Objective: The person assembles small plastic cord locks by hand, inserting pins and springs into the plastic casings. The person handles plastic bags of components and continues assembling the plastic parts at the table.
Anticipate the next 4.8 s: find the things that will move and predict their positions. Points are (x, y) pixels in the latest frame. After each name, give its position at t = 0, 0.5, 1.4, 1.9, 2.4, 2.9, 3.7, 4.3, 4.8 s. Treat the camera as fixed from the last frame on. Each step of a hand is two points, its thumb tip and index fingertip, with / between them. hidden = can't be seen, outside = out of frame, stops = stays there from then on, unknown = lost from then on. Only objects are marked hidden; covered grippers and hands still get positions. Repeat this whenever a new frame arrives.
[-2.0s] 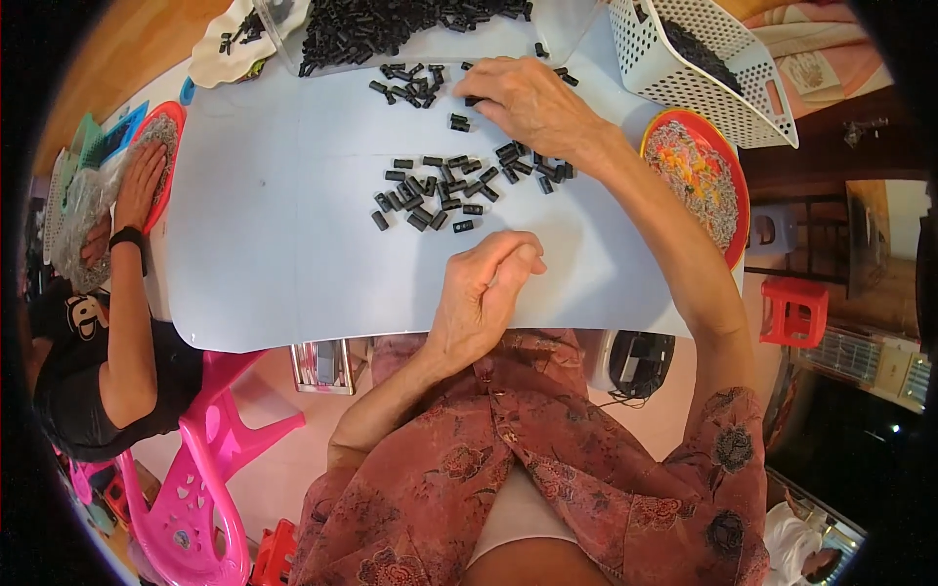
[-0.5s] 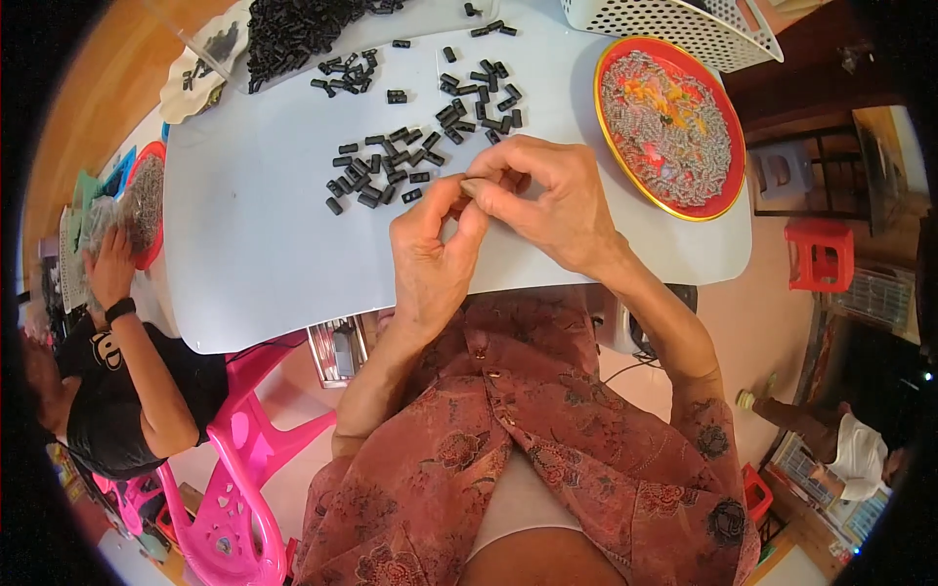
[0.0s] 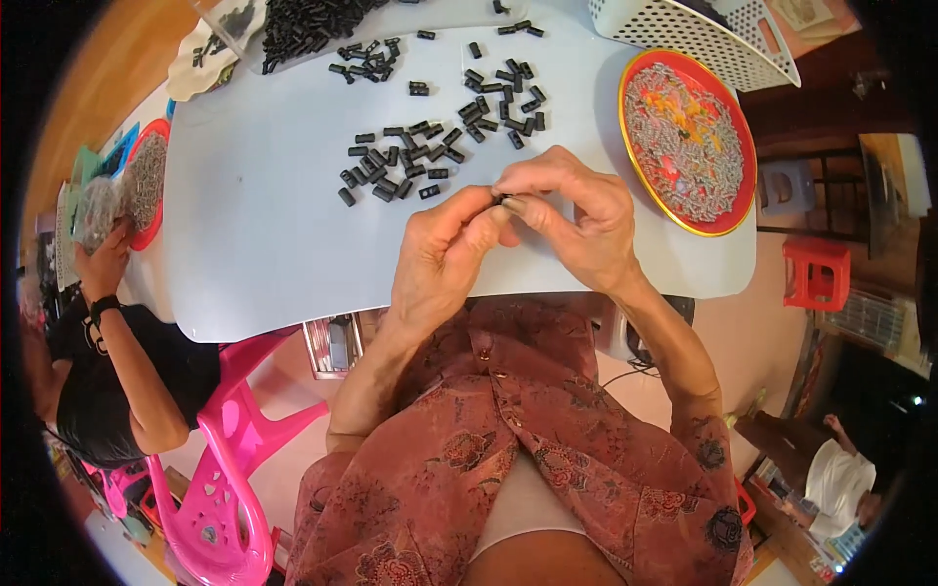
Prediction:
black cord lock casing: (500, 198) (486, 201) (484, 198) (489, 199) (486, 197) (478, 199) (476, 202) (472, 202) (485, 200)
small black cord lock piece: (419, 92) (419, 92) (502, 183) (500, 190) (526, 144) (544, 165) stops
left hand: (498, 214)/(508, 215) (478, 216)/(489, 226) (476, 218)/(484, 215) (478, 214)/(486, 219) (477, 209)/(490, 217) (472, 210)/(486, 219) (472, 207)/(480, 226) (468, 211)/(479, 218) (478, 211)/(490, 216)
right hand: (522, 201)/(509, 186) (436, 72)/(423, 65) (508, 177)/(502, 161) (515, 186)/(502, 173) (532, 179)/(532, 166) (662, 113)/(661, 101) (659, 106)/(658, 96) (668, 95)/(668, 88) (653, 100)/(653, 95)

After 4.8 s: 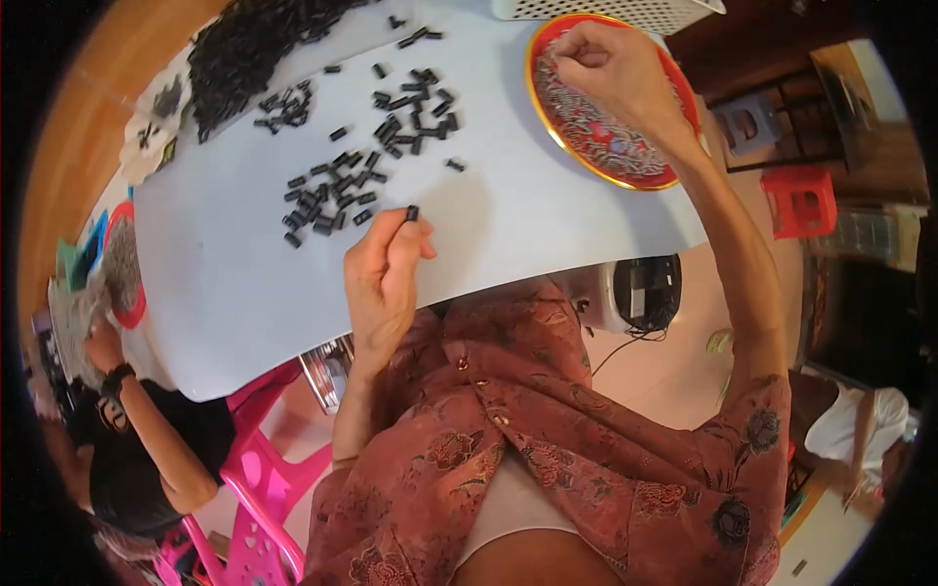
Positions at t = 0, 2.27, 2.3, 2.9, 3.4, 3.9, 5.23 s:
left hand: (407, 227)/(422, 227) (406, 222)/(418, 222) (403, 223)/(415, 222) (405, 243)/(408, 236) (392, 261)/(393, 248) (317, 291)/(311, 276) (369, 268)/(366, 251)
right hand: (561, 67)/(561, 63) (419, 202)/(404, 195) (416, 203)/(401, 196) (382, 110)/(371, 106) (384, 112)/(377, 103) (385, 105)/(378, 99) (391, 102)/(384, 95)

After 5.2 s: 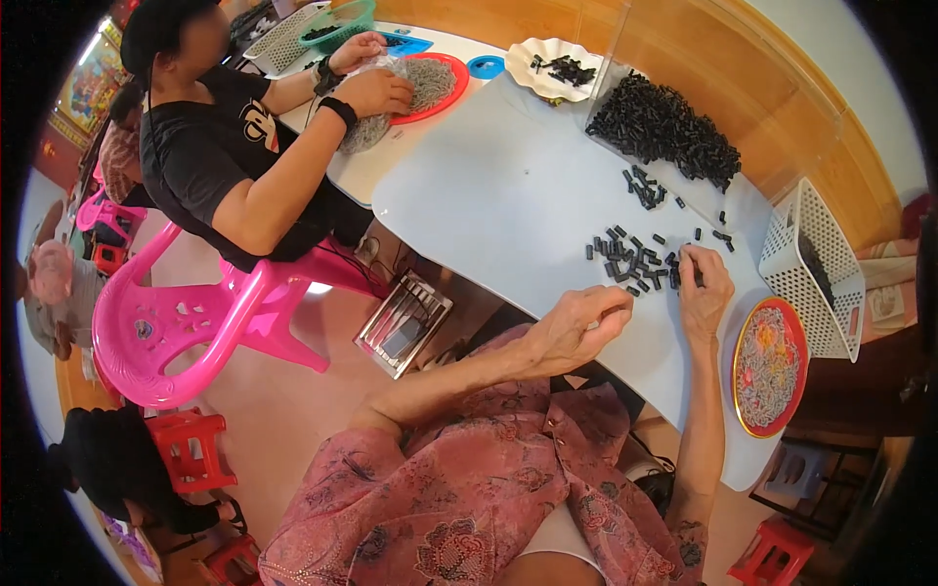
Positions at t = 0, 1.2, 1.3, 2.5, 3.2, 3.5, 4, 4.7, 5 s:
clear plastic bag of springs: (366, 117) (366, 117) (366, 117) (366, 117) (366, 117) (366, 117) (512, 177) (605, 232) (701, 279)
left hand: (620, 318)/(625, 309) (623, 326)/(627, 321) (622, 326)/(627, 321) (626, 336)/(630, 329) (474, 257)/(473, 243) (486, 217)/(448, 148) (522, 141)/(526, 135) (518, 175)/(555, 132) (513, 214)/(604, 166)
right hand: (689, 256)/(690, 249) (684, 260)/(686, 254) (684, 260)/(685, 254) (683, 260)/(685, 253) (633, 238)/(653, 194) (569, 202)/(598, 128) (494, 174)/(511, 85) (679, 143)/(657, 113) (787, 220)/(772, 192)

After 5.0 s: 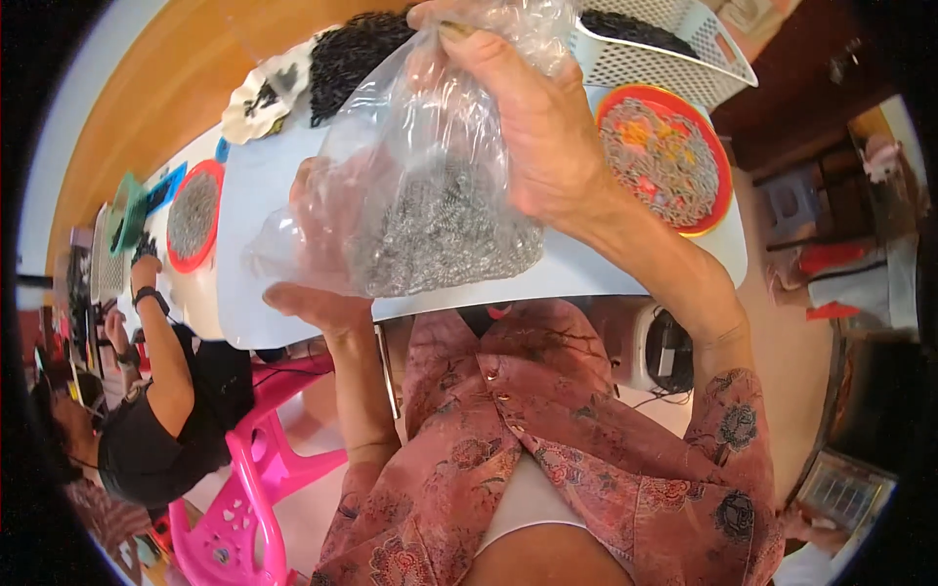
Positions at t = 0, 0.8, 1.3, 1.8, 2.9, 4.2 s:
clear plastic bag of springs: (425, 190) (588, 150) (624, 137) (615, 106) (629, 92) (662, 77)
left hand: (244, 307)/(310, 160) (546, 103)/(545, 116) (611, 61)/(606, 77) (643, 20)/(628, 33) (676, 2)/outside outside
right hand: (453, 32)/(420, 24) (655, 81)/(639, 65) (709, 176)/(658, 149) (634, 202)/(612, 154) (664, 137)/(605, 114) (732, 112)/(647, 73)

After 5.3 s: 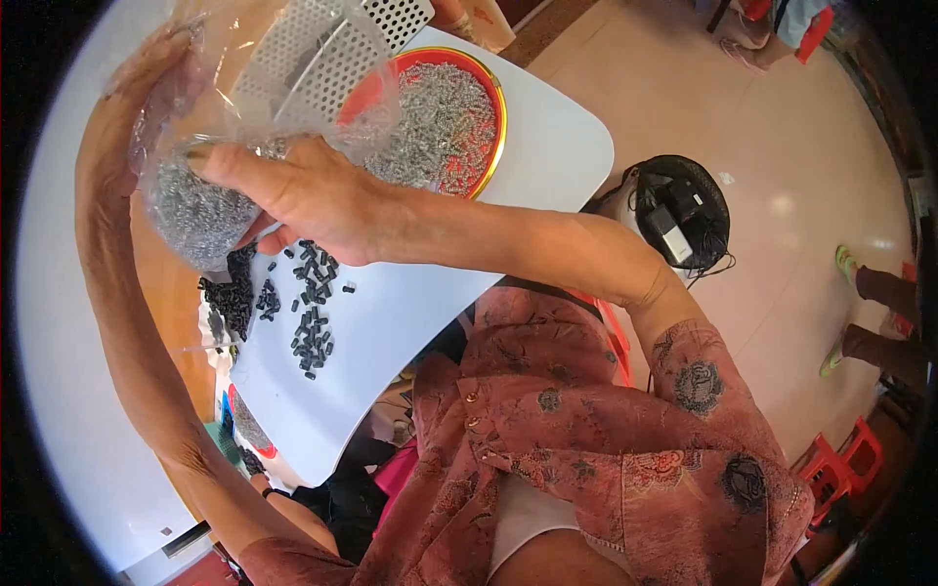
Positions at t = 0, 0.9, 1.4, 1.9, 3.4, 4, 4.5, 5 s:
clear plastic bag of springs: (242, 132) (260, 143) (256, 141) (243, 170) (303, 255) (297, 261) (271, 287) (283, 317)
left hand: (161, 51)/(181, 33) (183, 65)/(203, 59) (176, 70)/(195, 63) (171, 99)/(187, 90) (209, 317)/(201, 290) (219, 318)/(218, 298) (209, 322)/(211, 301) (247, 290)/(225, 252)
right hand: (199, 161)/(196, 197) (232, 164)/(229, 195) (212, 178)/(211, 198) (208, 213)/(215, 233) (423, 240)/(433, 238) (392, 165)/(377, 147) (252, 172)/(230, 159) (214, 278)/(197, 265)

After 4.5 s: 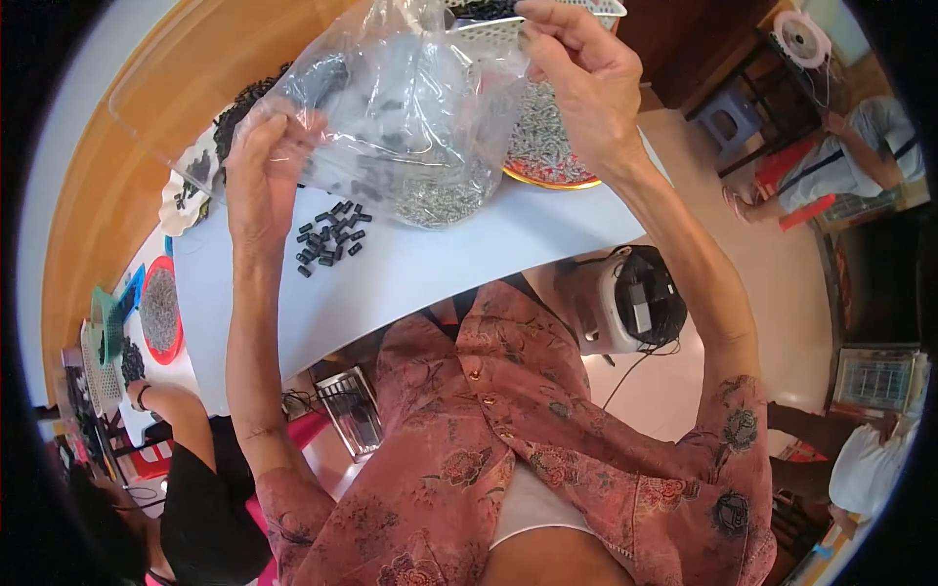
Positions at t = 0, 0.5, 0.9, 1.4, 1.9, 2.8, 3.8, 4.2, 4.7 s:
clear plastic bag of springs: (410, 132) (404, 165) (405, 160) (403, 86) (317, 189) (266, 238) (281, 200) (288, 192) (270, 229)
left hand: (271, 126)/(288, 109) (382, 116)/(371, 72) (380, 108)/(381, 81) (448, 149)/(380, 53) (335, 110)/(366, 145) (291, 173)/(312, 186) (269, 153)/(283, 141) (239, 141)/(257, 117) (228, 182)/(239, 158)
right hand: (528, 39)/(515, 15) (404, 68)/(385, 45) (424, 138)/(422, 53) (383, 65)/(372, 44) (313, 105)/(291, 6) (268, 149)/(199, 102) (279, 143)/(258, 114) (274, 135)/(251, 122) (266, 199)/(227, 153)

